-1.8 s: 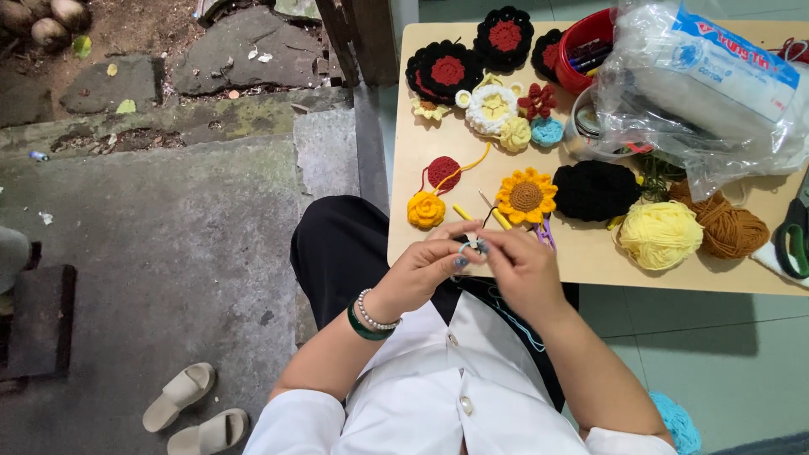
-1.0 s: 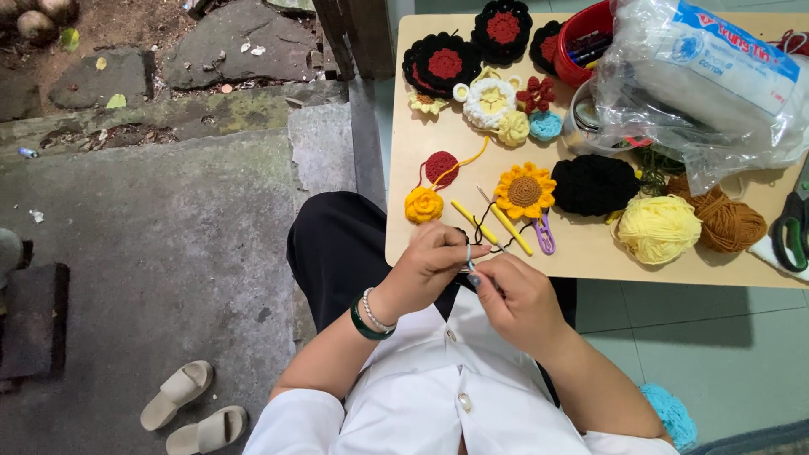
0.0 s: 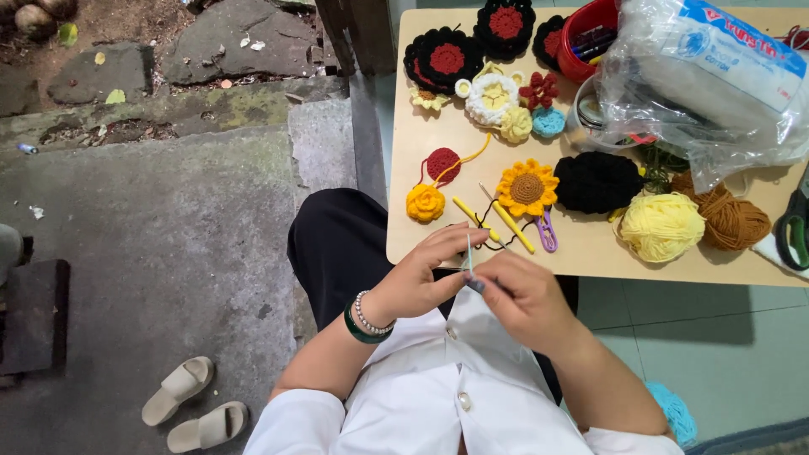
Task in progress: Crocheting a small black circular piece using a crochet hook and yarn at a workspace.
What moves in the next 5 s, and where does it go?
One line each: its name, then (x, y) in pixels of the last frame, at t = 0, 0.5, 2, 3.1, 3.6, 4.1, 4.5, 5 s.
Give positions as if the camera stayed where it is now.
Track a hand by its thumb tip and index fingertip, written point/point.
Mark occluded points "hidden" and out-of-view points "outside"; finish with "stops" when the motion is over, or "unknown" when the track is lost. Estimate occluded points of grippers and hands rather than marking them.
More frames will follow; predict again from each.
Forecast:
yellow crochet hook: (511, 225) (511, 225) (537, 221) (548, 312) (542, 293) (595, 280) (561, 197) (560, 223)
light blue yarn: (470, 258) (476, 276) (437, 243) (457, 269) (465, 273) (450, 255) (430, 242) (460, 255)
left hand: (470, 275)/(489, 237) (483, 295)/(496, 280) (439, 238)/(452, 258) (457, 279)/(474, 279) (465, 283)/(481, 285) (453, 263)/(464, 264) (436, 250)/(447, 253) (461, 260)/(470, 263)
right hand: (478, 273)/(468, 277) (496, 264)/(487, 268) (554, 249)/(545, 211) (552, 315)/(537, 309) (558, 295)/(547, 291) (615, 269)/(599, 272) (563, 216)/(576, 193) (468, 211)/(477, 212)

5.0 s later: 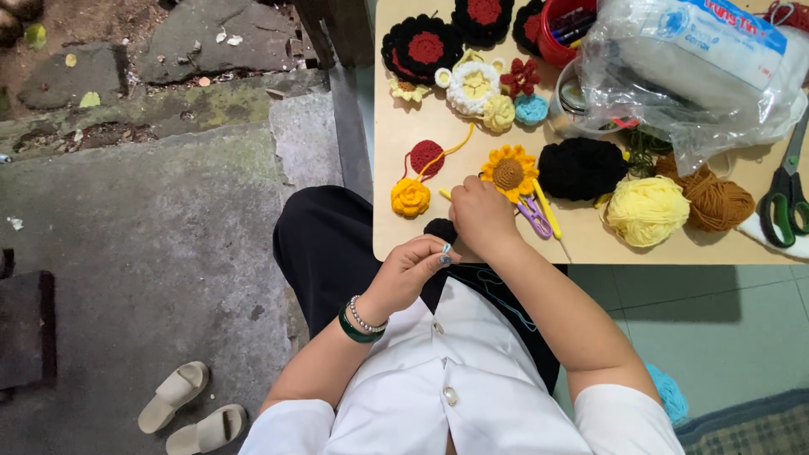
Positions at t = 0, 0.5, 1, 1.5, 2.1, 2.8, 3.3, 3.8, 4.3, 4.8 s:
yellow crochet hook: (446, 195) (463, 176) (481, 157) (530, 205) (528, 294) (514, 306) (526, 284) (500, 277) (539, 316) (479, 295)
light blue yarn: (446, 250) (438, 241) (428, 238) (448, 244) (448, 254) (448, 267) (448, 275) (453, 274) (448, 265) (447, 275)
black yarn scrap: (470, 202) (467, 192) (464, 182) (473, 185) stops
left hand: (447, 255)/(457, 258) (440, 241)/(451, 249) (431, 239)/(443, 244) (449, 253)/(460, 251) (451, 263)/(463, 263) (444, 277)/(463, 282) (447, 279)/(461, 289) (452, 281)/(466, 287) (437, 271)/(463, 278) (437, 281)/(457, 289)
right hand: (454, 204)/(464, 204) (442, 202)/(451, 193) (518, 136)/(511, 132) (544, 201)/(521, 189) (561, 297)/(542, 292) (555, 315)/(543, 310) (587, 268)/(562, 273) (540, 258)/(529, 257) (572, 319)/(556, 307) (458, 264)/(448, 257)

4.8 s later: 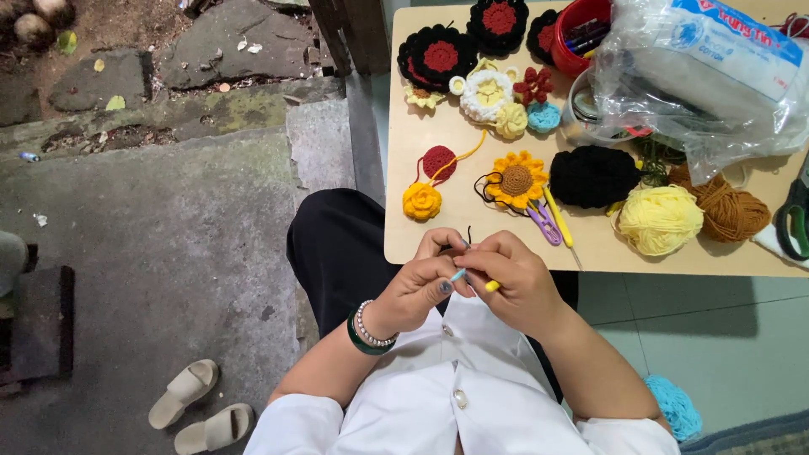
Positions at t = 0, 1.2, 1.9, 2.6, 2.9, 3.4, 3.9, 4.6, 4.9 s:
yellow crochet hook: (490, 286) (546, 331) (513, 332) (538, 330) (541, 309) (535, 296) (524, 308) (524, 290) (527, 283)
light blue yarn: (458, 274) (454, 275) (452, 277) (455, 290) (457, 296) (461, 285) (454, 256) (455, 259) (457, 263)
left hand: (448, 281)/(467, 289) (445, 295)/(464, 305) (444, 300)/(469, 298) (444, 300)/(457, 318) (445, 307)/(456, 315) (453, 293)/(473, 290) (458, 273)/(465, 257) (460, 278)/(466, 267) (457, 281)/(466, 278)
right hand: (469, 264)/(459, 257) (537, 342)/(533, 328) (516, 350)/(512, 333) (528, 346)/(516, 325) (544, 317)/(518, 311) (548, 294)/(526, 295) (529, 319)/(514, 299) (535, 292)/(514, 277) (543, 282)/(518, 275)

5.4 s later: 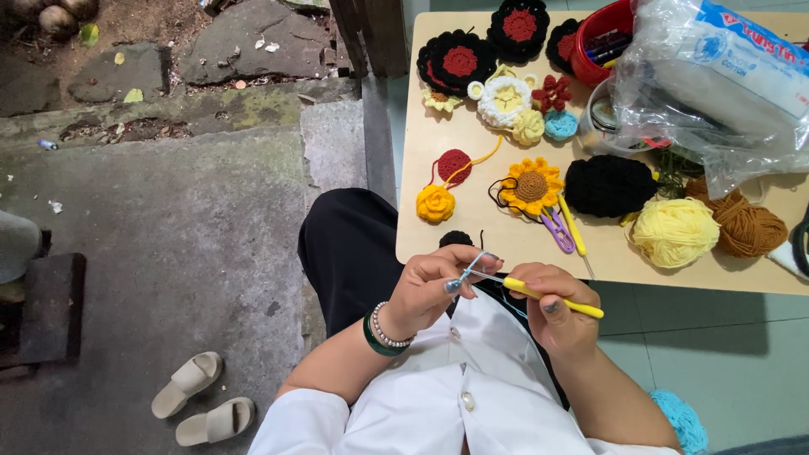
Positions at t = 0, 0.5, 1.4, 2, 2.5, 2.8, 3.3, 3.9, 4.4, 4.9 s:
yellow crochet hook: (542, 294) (542, 303) (555, 304) (550, 309) (549, 311) (545, 309) (546, 288) (553, 303) (552, 307) (552, 297)
light blue yarn: (464, 273) (462, 275) (472, 271) (470, 266) (473, 268) (477, 267) (483, 267) (481, 268) (481, 266) (483, 276)
left hand: (460, 284)/(472, 297) (452, 282)/(459, 302) (461, 269)/(461, 296) (460, 266)/(464, 292) (464, 270)/(470, 296) (464, 266)/(483, 288) (479, 277)/(495, 283) (480, 286)/(492, 283) (477, 281)/(484, 279) (478, 294)/(489, 295)
right hand: (550, 299)/(529, 288) (544, 313)/(525, 299) (546, 306)/(528, 296) (537, 308)/(524, 297) (542, 316)/(525, 300) (538, 314)/(527, 300) (553, 287)/(540, 280) (555, 299)/(540, 293) (548, 306)/(539, 292) (557, 296)/(541, 289)

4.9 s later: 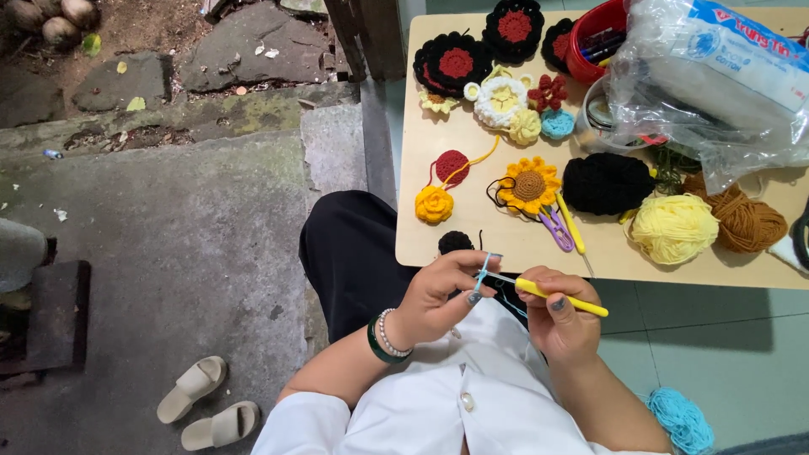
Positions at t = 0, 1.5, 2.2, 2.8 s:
yellow crochet hook: (551, 294) (574, 304) (539, 282) (523, 286)
left hand: (477, 292)/(488, 293) (479, 289)/(495, 290) (465, 273)/(475, 286) (473, 277)/(486, 278)
right hand: (556, 293)/(540, 287) (576, 296)/(554, 297) (518, 288)/(504, 269) (501, 277)/(492, 272)

